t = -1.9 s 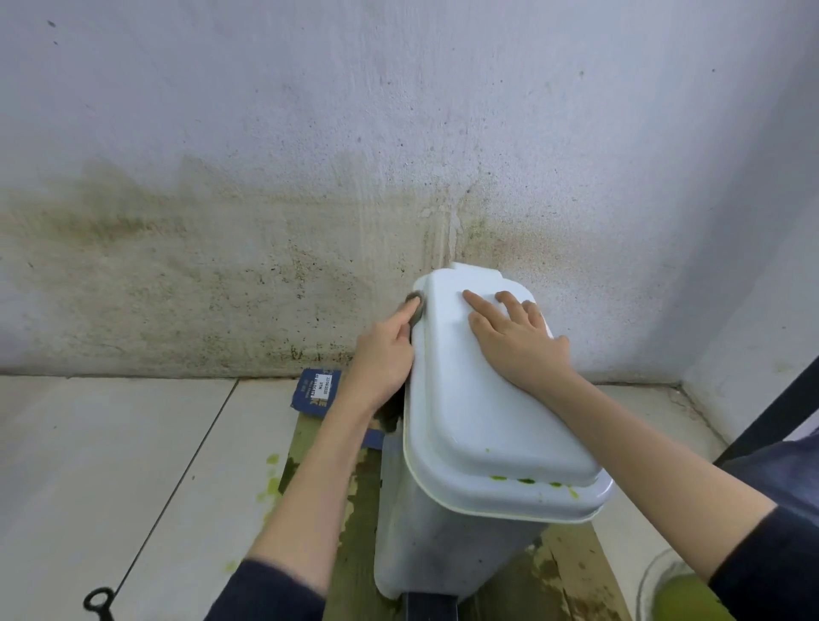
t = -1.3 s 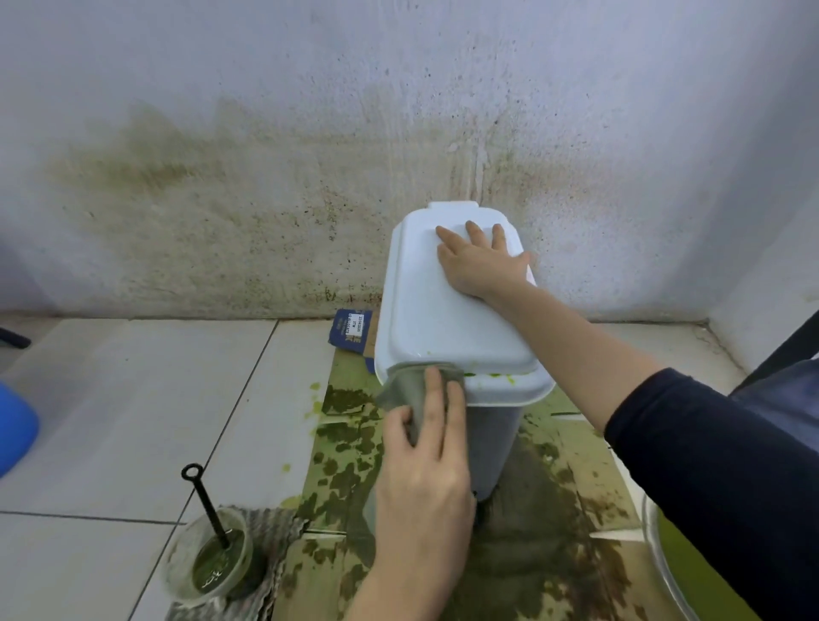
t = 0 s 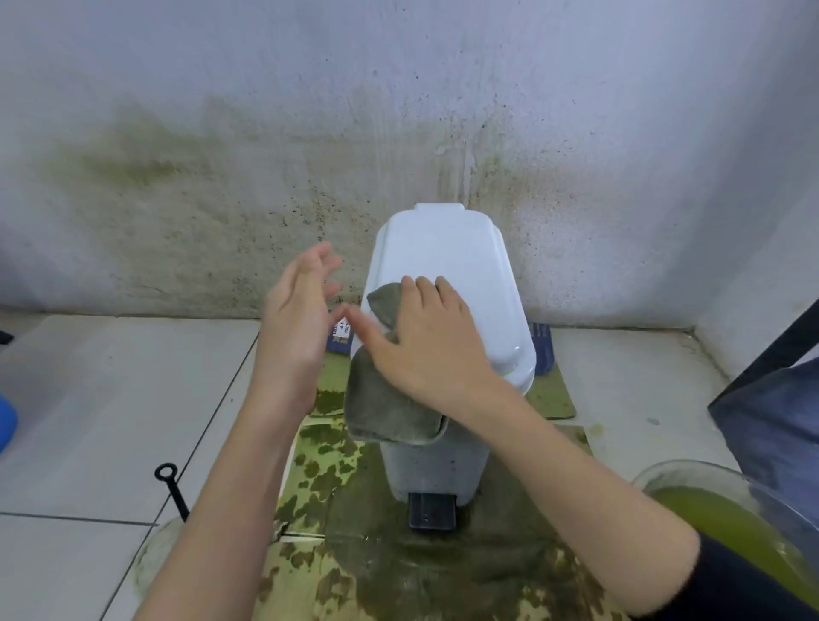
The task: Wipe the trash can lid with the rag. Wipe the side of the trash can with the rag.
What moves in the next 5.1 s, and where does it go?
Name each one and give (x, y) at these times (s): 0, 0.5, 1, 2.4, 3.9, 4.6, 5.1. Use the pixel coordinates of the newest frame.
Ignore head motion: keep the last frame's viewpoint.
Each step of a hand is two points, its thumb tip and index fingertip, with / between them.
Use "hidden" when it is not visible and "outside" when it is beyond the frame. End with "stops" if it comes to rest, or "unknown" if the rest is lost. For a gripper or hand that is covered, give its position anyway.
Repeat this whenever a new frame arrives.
gray-green rag: (388, 371) (526, 386) (432, 377) (563, 409) (410, 335) (445, 373) (503, 336)
left hand: (315, 248)/(333, 236) (396, 274)/(441, 276) (362, 263)/(436, 273) (389, 276)/(440, 280) (313, 269)/(368, 243) (331, 272)/(379, 249) (395, 303)/(398, 280)
right hand: (355, 312)/(406, 285) (538, 336)/(526, 314) (421, 382)/(403, 366) (545, 336)/(527, 330) (390, 332)/(388, 327) (444, 387)/(402, 376) (497, 276)/(471, 258)

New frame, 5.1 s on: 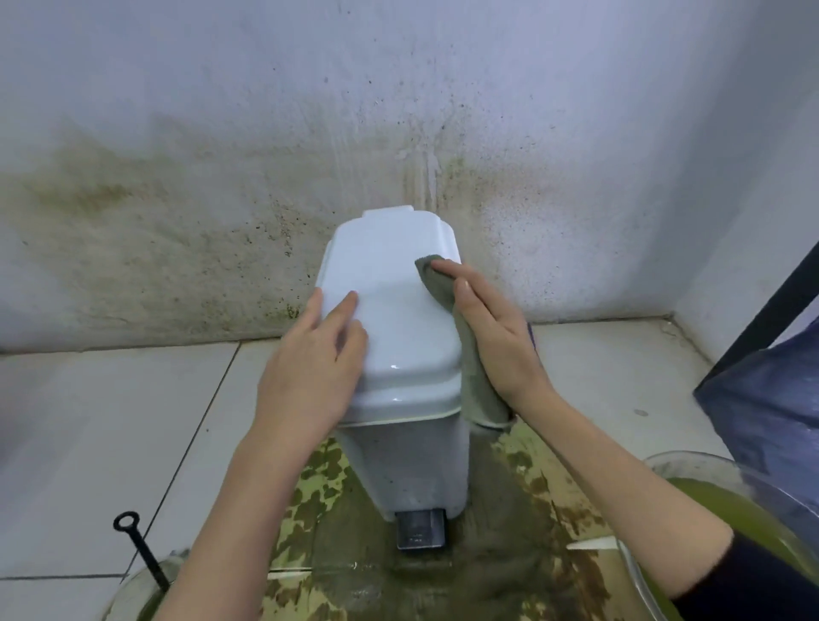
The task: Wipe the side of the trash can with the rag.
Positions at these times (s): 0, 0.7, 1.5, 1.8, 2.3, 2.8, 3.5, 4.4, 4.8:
gray pedal trash can with white lid: (399, 365) (349, 354) (345, 351) (342, 353) (353, 351) (367, 345) (348, 356) (358, 360) (363, 362)
gray-green rag: (471, 346) (368, 375) (359, 318) (423, 394) (416, 413) (371, 398) (336, 394) (369, 408) (422, 494)
left hand: (354, 320)/(358, 294) (354, 275)/(345, 235) (331, 276)/(350, 246) (311, 280)/(331, 250) (324, 286)/(341, 255) (362, 275)/(380, 248) (330, 276)/(349, 244) (334, 276)/(351, 246) (337, 276)/(353, 247)
right hand: (458, 283)/(430, 266) (367, 346)/(374, 308) (362, 244)/(355, 230) (439, 366)/(435, 369) (420, 373)/(426, 350) (382, 356)/(384, 319) (359, 312)/(353, 284) (376, 379)/(382, 344) (459, 458)/(468, 453)

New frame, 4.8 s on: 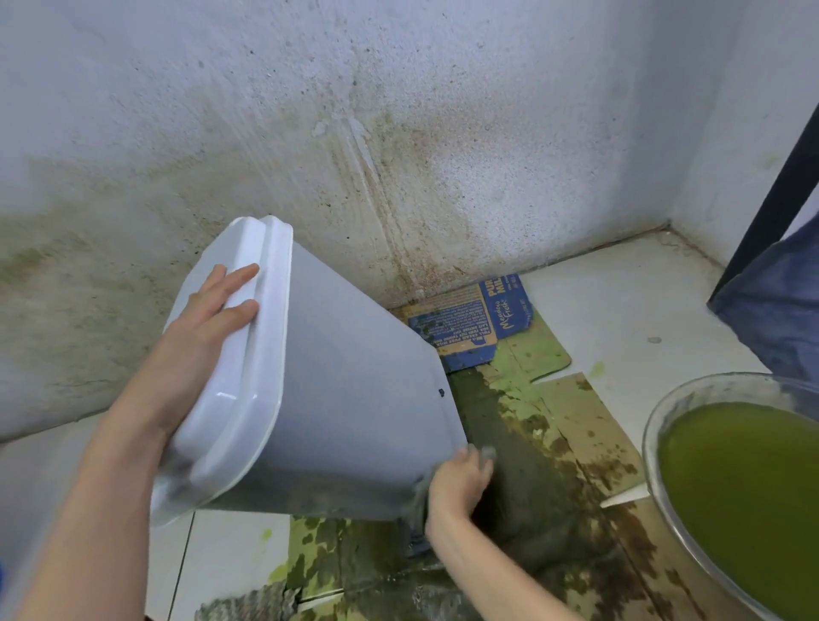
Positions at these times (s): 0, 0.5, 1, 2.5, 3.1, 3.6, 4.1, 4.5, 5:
gray pedal trash can with white lid: (314, 384) (288, 388) (292, 385) (283, 380) (292, 384) (286, 383) (300, 380) (310, 373) (317, 367)
gray-green rag: (433, 493) (379, 378) (354, 342) (301, 310) (268, 377) (315, 388) (334, 411) (399, 415) (445, 451)
left hand: (255, 296)/(263, 257) (225, 308)/(232, 268) (226, 306)/(235, 270) (252, 301)/(250, 260) (241, 295)/(242, 251) (250, 308)/(240, 264) (263, 331)/(262, 274) (286, 325)/(283, 270) (301, 317)/(308, 262)
right hand: (463, 446)/(473, 435) (368, 340)/(378, 327) (336, 314)/(338, 284) (292, 238)/(277, 226) (216, 430)/(236, 345) (296, 387)/(293, 345) (326, 389)/(327, 346) (383, 397)/(377, 365) (449, 410)/(445, 393)

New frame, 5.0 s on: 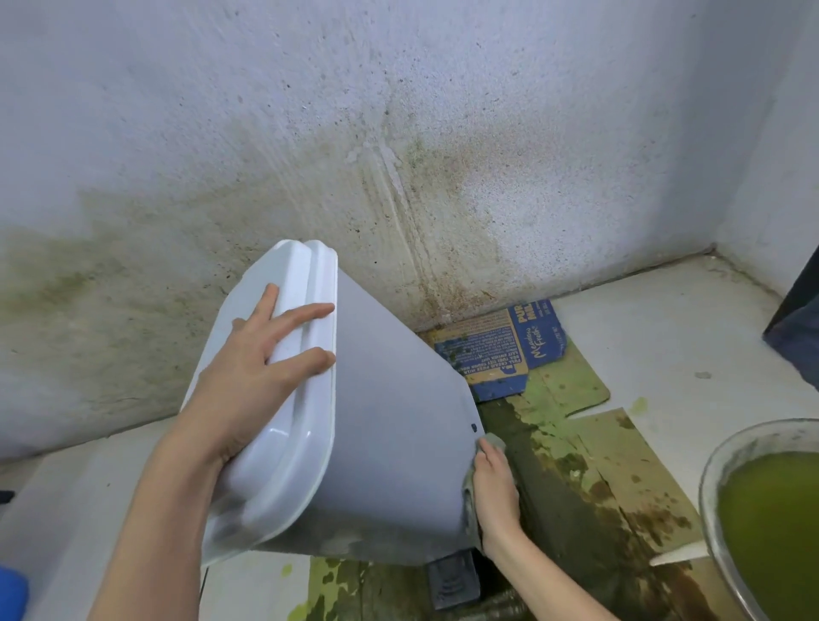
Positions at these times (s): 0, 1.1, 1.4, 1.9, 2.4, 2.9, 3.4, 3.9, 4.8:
gray pedal trash can with white lid: (348, 410) (402, 423) (377, 430) (388, 373) (394, 365) (383, 367) (380, 368) (395, 358) (390, 363)
gray-green rag: (476, 493) (522, 445) (452, 406) (410, 266) (420, 321) (432, 320) (329, 291) (443, 380) (407, 434)
left hand: (333, 357)/(341, 299) (473, 299)/(463, 248) (326, 453)/(338, 388) (305, 310)/(324, 273) (330, 269)/(326, 255) (306, 264)/(324, 264) (260, 269)/(302, 247) (353, 269)/(329, 255) (338, 270)/(317, 261)
right hand: (480, 449)/(476, 429) (511, 399)/(495, 385) (456, 388)/(428, 342) (410, 308)/(403, 259) (418, 357)/(390, 321) (456, 348)/(425, 318) (350, 320)/(313, 294) (413, 407)/(415, 364) (416, 477)/(382, 455)

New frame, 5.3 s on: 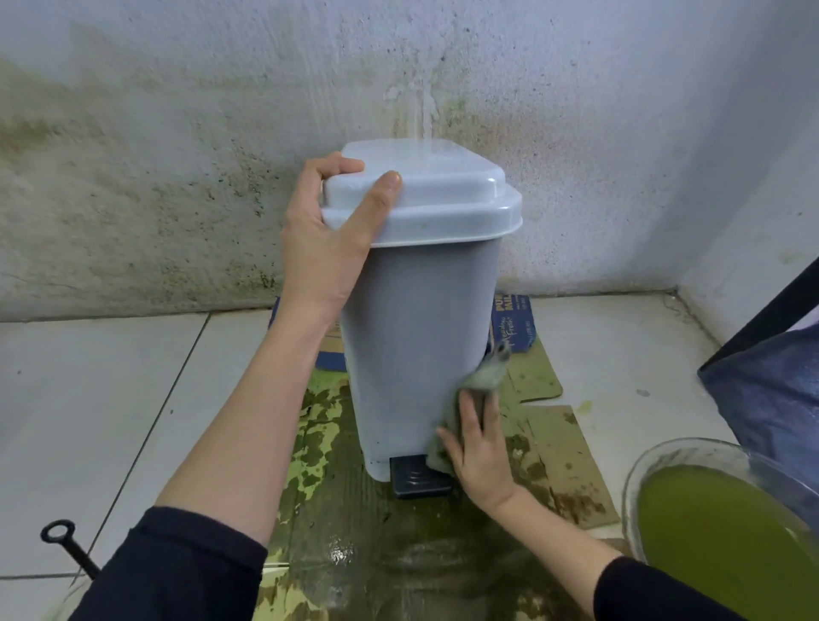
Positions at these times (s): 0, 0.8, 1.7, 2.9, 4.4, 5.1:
gray pedal trash can with white lid: (416, 294) (416, 293) (420, 294) (415, 293) (411, 300) (393, 321)
gray-green rag: (470, 403) (488, 463) (462, 333) (368, 417) (407, 312) (390, 409)
left hand: (396, 178)/(366, 170) (391, 173)/(365, 169) (400, 172)/(373, 169) (391, 183)/(364, 175) (383, 237)/(367, 218) (248, 281)/(347, 282)
right hand: (443, 415)/(468, 371) (497, 530)/(478, 463) (452, 390)/(449, 329) (400, 436)/(365, 424) (407, 360)/(413, 322) (441, 387)/(417, 374)

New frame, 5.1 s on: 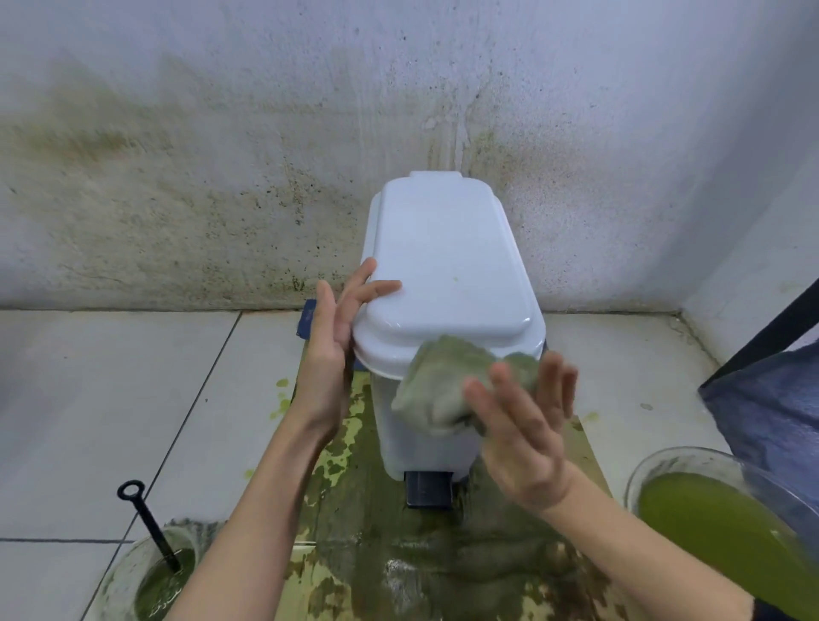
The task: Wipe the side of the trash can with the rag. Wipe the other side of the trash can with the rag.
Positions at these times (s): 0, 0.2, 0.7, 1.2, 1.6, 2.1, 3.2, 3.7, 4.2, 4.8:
gray pedal trash can with white lid: (442, 320) (440, 329) (440, 329) (439, 311) (440, 330) (431, 327) (454, 358) stops
gray-green rag: (454, 382) (494, 181) (434, 269) (445, 261) (463, 251) (473, 236) (511, 317) (487, 303) (511, 198) (473, 267)
left hand: (329, 281)/(405, 286) (370, 250)/(401, 246) (367, 257)/(369, 241) (398, 237)/(368, 222) (449, 289)/(410, 262) (362, 232)/(347, 217) (378, 298)/(376, 286) (462, 280)/(423, 269) (472, 162)/(451, 146) (468, 304)/(495, 287)
right hand: (485, 373)/(478, 355) (535, 189)/(523, 138) (435, 280)/(420, 257) (442, 289)/(484, 237) (493, 251)/(482, 231) (451, 336)/(547, 230) (478, 328)/(463, 291) (497, 248)/(494, 211) (510, 120)/(517, 113) (518, 274)/(504, 246)

